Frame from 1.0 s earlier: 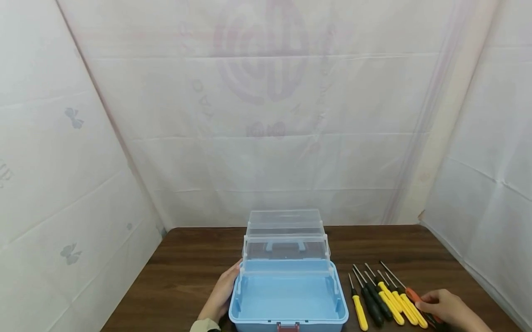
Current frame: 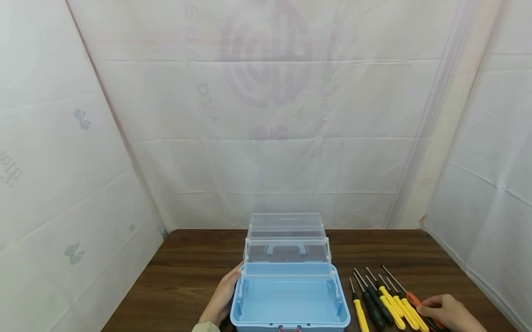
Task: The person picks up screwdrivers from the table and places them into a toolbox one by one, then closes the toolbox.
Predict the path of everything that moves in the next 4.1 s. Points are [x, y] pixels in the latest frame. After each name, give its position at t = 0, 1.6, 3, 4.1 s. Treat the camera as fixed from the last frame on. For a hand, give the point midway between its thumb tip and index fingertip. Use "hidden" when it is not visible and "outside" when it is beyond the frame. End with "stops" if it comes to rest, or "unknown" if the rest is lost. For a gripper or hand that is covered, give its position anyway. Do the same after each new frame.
orange and black screwdriver: [414, 300] [409, 291] [375, 276] [351, 272]
right hand: [414, 312] [408, 298] [376, 285] [352, 281]

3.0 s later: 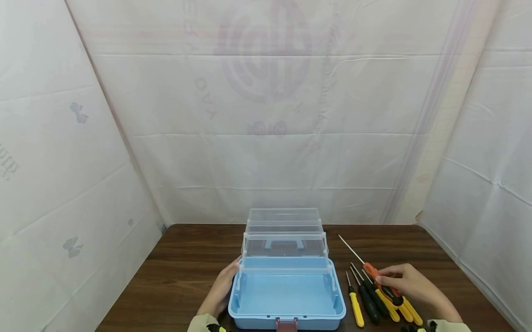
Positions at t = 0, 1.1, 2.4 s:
orange and black screwdriver: [371, 270] [347, 266] hidden
right hand: [372, 279] [348, 275] unknown

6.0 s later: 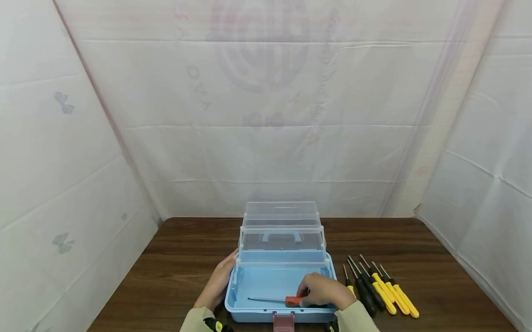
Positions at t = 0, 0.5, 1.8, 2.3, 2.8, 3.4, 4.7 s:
right hand: [293, 308] [292, 306] [314, 276] [338, 275] [354, 274] [371, 272] [387, 286]

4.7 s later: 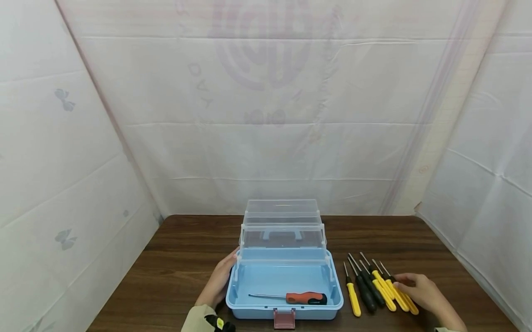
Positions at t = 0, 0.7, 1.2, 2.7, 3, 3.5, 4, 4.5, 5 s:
yellow screwdriver with black collar: [399, 288] [399, 287] [400, 287] [402, 288] [401, 287] [399, 280] [392, 274] [386, 267] [376, 261]
right hand: [387, 283] [390, 288] [392, 290] [394, 292] [394, 290] [391, 281] [385, 276] [379, 269] [370, 263]

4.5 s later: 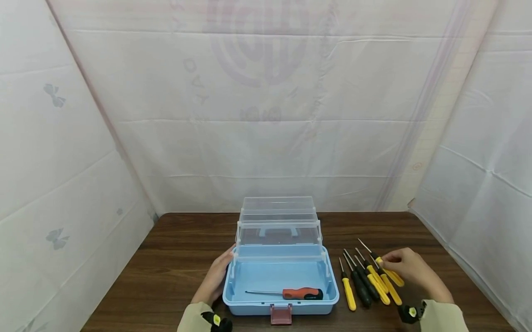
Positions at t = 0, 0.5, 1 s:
yellow screwdriver with black collar: [381, 262] [371, 256] hidden

